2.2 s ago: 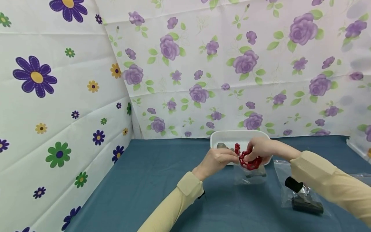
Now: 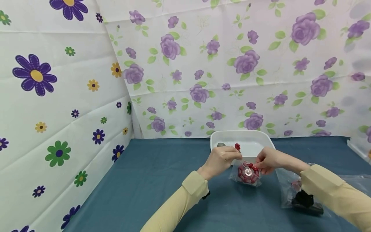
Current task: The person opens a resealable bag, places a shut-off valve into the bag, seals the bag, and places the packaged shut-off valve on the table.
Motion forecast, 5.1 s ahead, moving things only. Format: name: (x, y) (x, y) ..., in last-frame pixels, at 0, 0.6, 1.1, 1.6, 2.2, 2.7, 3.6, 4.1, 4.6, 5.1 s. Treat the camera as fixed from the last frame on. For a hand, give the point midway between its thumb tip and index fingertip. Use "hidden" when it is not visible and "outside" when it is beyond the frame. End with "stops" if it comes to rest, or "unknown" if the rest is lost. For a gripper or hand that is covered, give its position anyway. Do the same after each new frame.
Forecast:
left hand: (237, 156) (239, 154) (235, 152) (235, 150) (233, 150) (231, 147) (228, 150) (230, 153) stops
right hand: (251, 167) (249, 163) (247, 167) (249, 163) (252, 162) (255, 156) (256, 153) stops

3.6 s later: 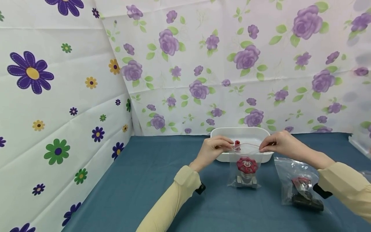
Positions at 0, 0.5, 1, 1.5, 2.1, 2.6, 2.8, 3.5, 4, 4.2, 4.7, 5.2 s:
right hand: (256, 150) (256, 151) (258, 151) (258, 152) (256, 150) (237, 151) (235, 153) (234, 154) (234, 154) (234, 154) (237, 154) (238, 154)

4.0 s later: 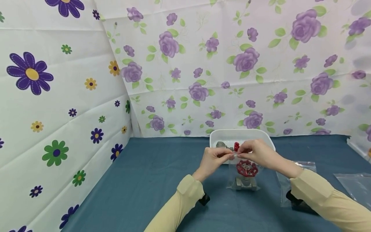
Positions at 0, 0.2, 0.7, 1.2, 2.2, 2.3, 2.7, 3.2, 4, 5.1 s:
right hand: (234, 155) (234, 155) (237, 155) (237, 156) (241, 157) (241, 157) (240, 156) (239, 156) (243, 157) (243, 157)

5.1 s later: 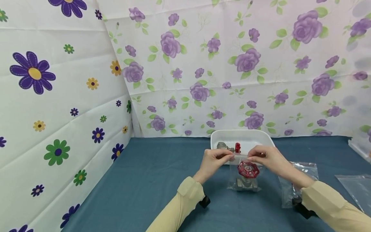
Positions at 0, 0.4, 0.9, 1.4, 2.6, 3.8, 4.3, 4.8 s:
left hand: (229, 155) (230, 154) (229, 154) (229, 155) (229, 155) (231, 155) (238, 161) (242, 165)
right hand: (244, 158) (247, 157) (247, 157) (251, 157) (255, 159) stops

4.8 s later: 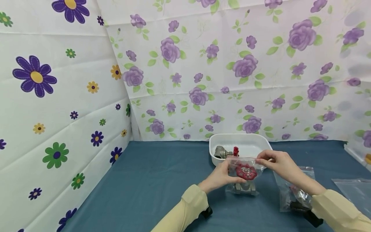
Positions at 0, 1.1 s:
right hand: (252, 159) (279, 154)

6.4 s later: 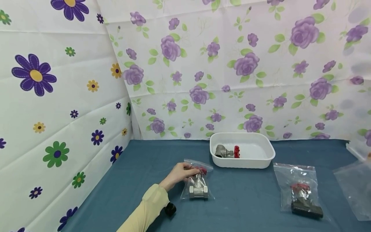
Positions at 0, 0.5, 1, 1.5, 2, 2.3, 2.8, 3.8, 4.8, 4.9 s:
clear resealable bag: hidden hidden (347, 164) (327, 154) (292, 151) (277, 153) (258, 159) (254, 160) (242, 166) (242, 166)
left hand: (195, 169) (188, 162) (186, 151) (196, 149) (212, 149) (224, 145) (236, 138) (236, 148) (241, 154) (239, 155)

